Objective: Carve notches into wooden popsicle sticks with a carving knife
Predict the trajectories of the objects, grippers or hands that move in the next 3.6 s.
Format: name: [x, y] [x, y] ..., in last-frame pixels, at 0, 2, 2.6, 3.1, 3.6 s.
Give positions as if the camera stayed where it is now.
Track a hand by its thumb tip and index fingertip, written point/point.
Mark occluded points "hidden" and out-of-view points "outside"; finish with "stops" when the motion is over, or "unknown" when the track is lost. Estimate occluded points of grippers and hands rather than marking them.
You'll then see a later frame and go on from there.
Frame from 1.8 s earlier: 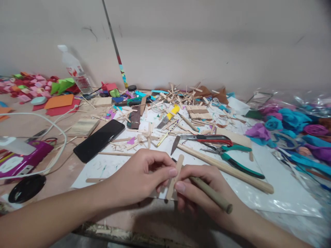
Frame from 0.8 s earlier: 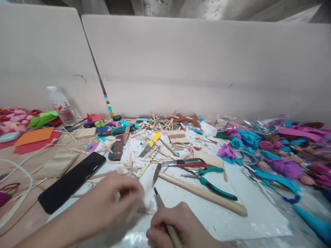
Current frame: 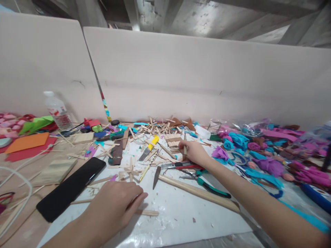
wood-handled carving knife: [185, 147] outside [190, 227] [183, 205] [169, 209]
long wooden popsicle stick: hidden [170, 239] outside outside outside
right hand: [176, 148]/[176, 142] [200, 232]/[190, 237] [174, 224]/[175, 230] [184, 203]/[166, 190] [196, 175]/[195, 167]

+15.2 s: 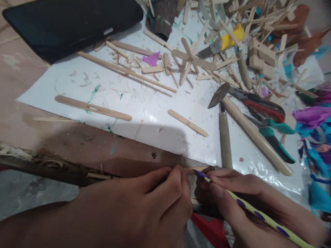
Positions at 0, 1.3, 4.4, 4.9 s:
wood-handled carving knife: [225, 136] [223, 132] [233, 232] [238, 237]
left hand: [180, 208]/[184, 196] [173, 165]/[170, 172] [179, 202]/[184, 187] [179, 201]/[185, 186]

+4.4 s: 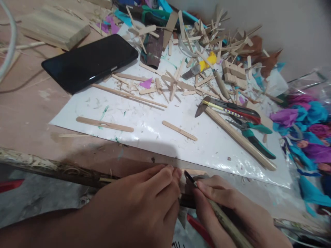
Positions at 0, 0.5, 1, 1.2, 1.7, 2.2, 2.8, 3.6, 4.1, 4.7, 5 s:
wood-handled carving knife: [220, 216] [220, 215] [222, 221] [224, 224] [220, 219] [217, 223] [226, 225] [224, 228] [258, 234] [266, 201] [258, 201]
long wooden popsicle stick: [184, 172] [184, 172] [184, 171] [183, 172] [183, 172] [183, 172] [184, 173] [183, 172] [184, 175] [184, 183] [184, 185]
left hand: [177, 198]/[182, 187] [176, 196]/[182, 186] [181, 201]/[179, 188] [180, 201]/[179, 186] [176, 201]/[183, 185] [177, 203]/[183, 187] [180, 200]/[182, 183] [178, 197]/[181, 183] [180, 209]/[180, 192] [165, 176]/[171, 187] [172, 177]/[170, 186]

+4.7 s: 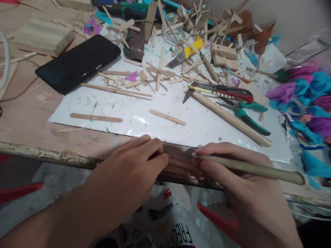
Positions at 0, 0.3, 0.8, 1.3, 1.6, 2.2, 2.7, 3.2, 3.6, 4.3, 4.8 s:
wood-handled carving knife: [246, 167] [239, 168] [233, 169] [236, 176] [235, 178] [238, 181] [236, 176] [234, 177] [235, 180] [243, 174] [254, 180]
left hand: [156, 158]/[164, 169] [161, 157]/[163, 167] [158, 157]/[165, 166] [156, 156]/[163, 170] [152, 158]/[161, 172] [150, 156]/[161, 172] [152, 153]/[165, 164] [151, 155]/[164, 167] [149, 154]/[163, 167] [157, 155]/[162, 171] [156, 158]/[162, 171]
right hand: [195, 160]/[197, 155] [189, 154]/[194, 167] [183, 155]/[188, 168] [185, 155]/[189, 171] [185, 157]/[190, 175] [187, 156]/[192, 173] [183, 158]/[187, 172] [181, 155]/[186, 169] [182, 159]/[188, 173] [191, 154]/[195, 170] [197, 158]/[200, 163]

